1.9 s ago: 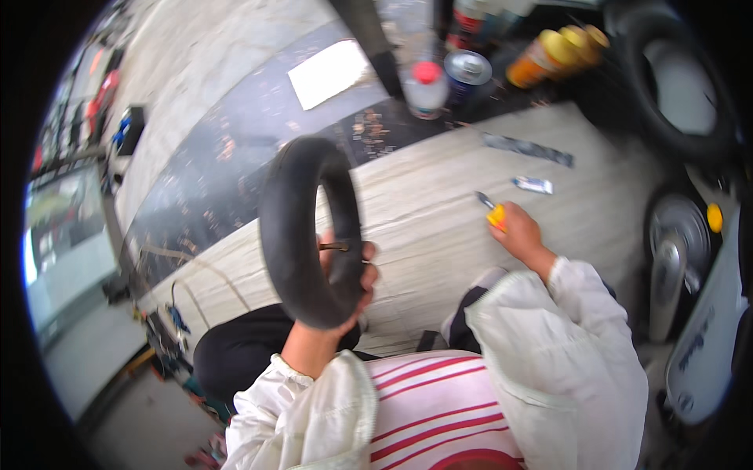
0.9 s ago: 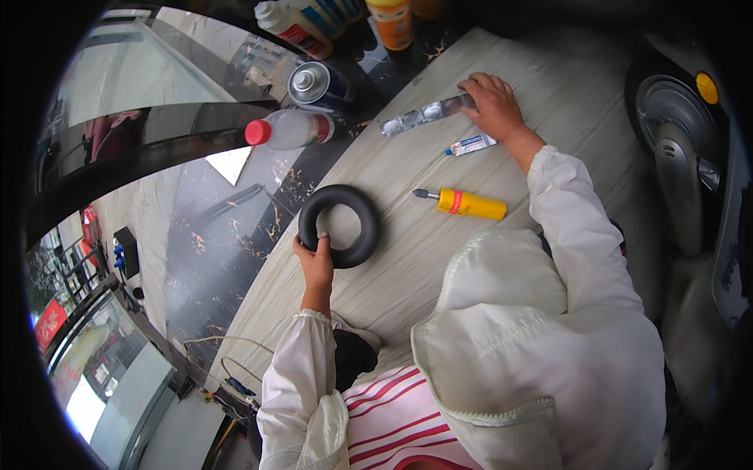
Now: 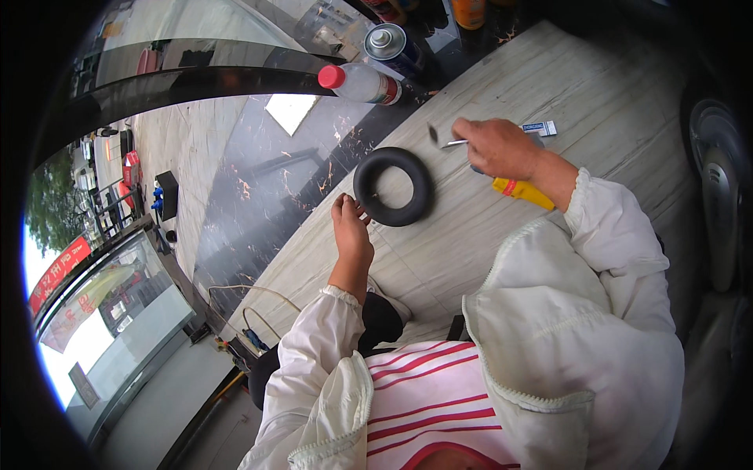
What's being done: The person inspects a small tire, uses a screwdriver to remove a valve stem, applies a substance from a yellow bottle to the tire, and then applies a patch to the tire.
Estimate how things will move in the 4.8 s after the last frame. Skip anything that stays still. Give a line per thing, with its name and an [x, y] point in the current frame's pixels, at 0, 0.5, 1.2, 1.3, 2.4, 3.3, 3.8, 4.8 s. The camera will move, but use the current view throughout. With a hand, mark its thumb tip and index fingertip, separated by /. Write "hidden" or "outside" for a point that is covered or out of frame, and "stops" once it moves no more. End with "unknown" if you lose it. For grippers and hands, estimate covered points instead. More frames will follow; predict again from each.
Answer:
silver foil strip of patches: [459, 142] [415, 263] [434, 256] [434, 251] [420, 211] [419, 235] [422, 230] [414, 258]
round tire patch: hidden hidden hidden hidden [417, 265] [397, 246] [403, 239] hidden
left hand: [346, 197]/[346, 195] [415, 271]/[416, 241] [411, 253]/[410, 232] [406, 247]/[416, 235] [410, 274]/[420, 267] [404, 250]/[406, 256] [410, 251]/[409, 259] [420, 280]/[420, 279]
right hand: [469, 149]/[466, 137] [423, 260]/[419, 253] [416, 238]/[389, 229] [417, 227]/[390, 213] [414, 225]/[421, 245] [406, 242]/[408, 230] [414, 229]/[417, 223] [371, 339]/[393, 328]

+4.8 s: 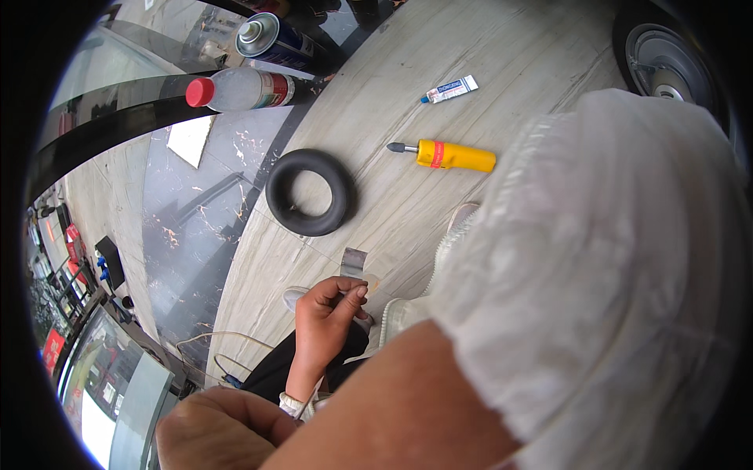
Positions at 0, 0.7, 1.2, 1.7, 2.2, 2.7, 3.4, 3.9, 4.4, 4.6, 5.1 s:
silver foil strip of patches: [352, 266] [393, 252] [375, 167] stops
round tire patch: hidden [313, 214] [324, 274] [303, 265] [295, 254] [267, 247] [218, 256] [238, 259] [230, 251] [222, 249] [194, 231]
small white and blue glue tube: [451, 89] [451, 89] [451, 89] [451, 89] [449, 92] [422, 106] [320, 284] [310, 292] [317, 261] [329, 253] [335, 229]
small blue glue cap: [424, 100] [424, 100] [424, 100] [427, 100] [429, 100] [398, 109] [286, 286] [292, 290] [285, 278] [278, 277] [239, 255]
left hand: [362, 290]/[363, 289] [390, 305]/[397, 282] [286, 275]/[317, 268] [286, 280]/[292, 277] [281, 271]/[290, 271] [259, 270]/[266, 264] [219, 278]/[231, 277] [234, 280]/[239, 277] [232, 272]/[240, 267] [223, 270]/[229, 257] [196, 250]/[201, 240]
right hand: [309, 397]/[327, 380] [333, 208]/[334, 199] [367, 269]/[343, 282] [409, 126]/[408, 109] [466, 95]/[462, 77] [436, 114]/[430, 103] [321, 268]/[332, 304] [321, 289]/[335, 298] [342, 261]/[338, 246] [342, 257]/[336, 235] [344, 236]/[335, 218]

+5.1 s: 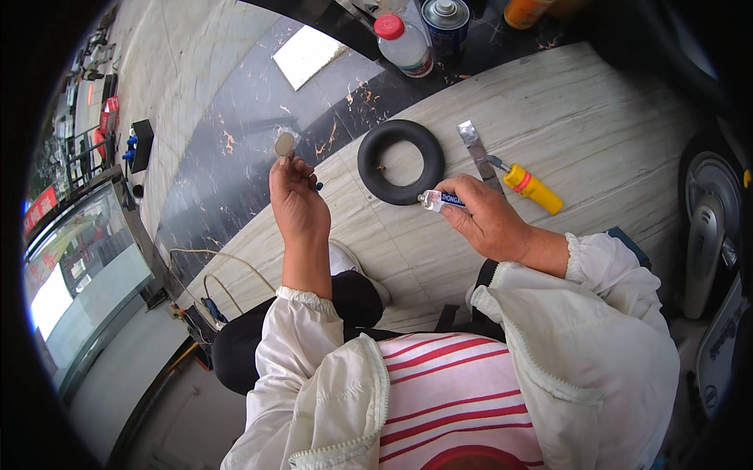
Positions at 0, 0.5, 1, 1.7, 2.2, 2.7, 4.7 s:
black rubber inner tube: [401, 162] [401, 162] [405, 155] [369, 192] [410, 192] [432, 208] [440, 212]
round tire patch: [285, 143] [376, 182] [388, 172] [379, 193] [369, 219] [394, 225] [392, 228]
small white and blue glue tube: [447, 201] [486, 156] [496, 168] [435, 200] [407, 200] [385, 201] [380, 207]
small blue glue cap: [319, 186] [322, 108] stops
left hand: [279, 161]/[286, 155] [365, 190]/[366, 188] [380, 178]/[382, 178] [355, 227]/[384, 218] [360, 225]/[387, 214] [377, 229]/[395, 223] [381, 230]/[390, 233]
right hand: [445, 211]/[441, 193] [477, 163]/[472, 165] [488, 153]/[480, 157] [444, 193]/[445, 180] [445, 204]/[450, 202] [451, 203]/[451, 218] [445, 205]/[452, 218]

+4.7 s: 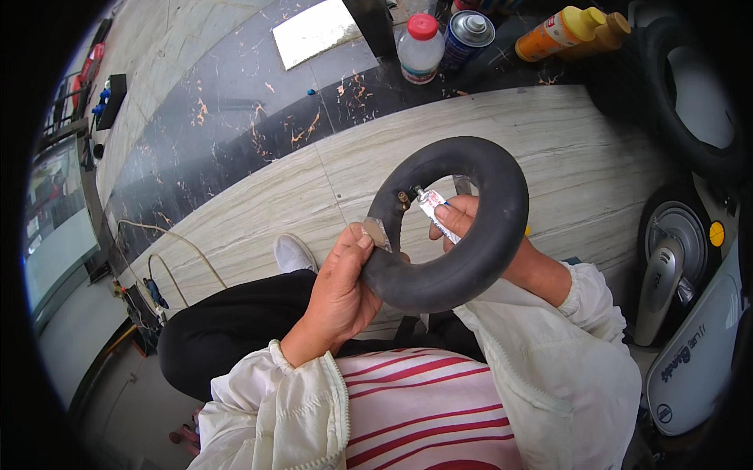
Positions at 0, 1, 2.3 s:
black rubber inner tube: [446, 224] [439, 220] [381, 186]
left hand: [364, 233]/[373, 237] [358, 232]/[378, 226] [345, 228]/[365, 222]

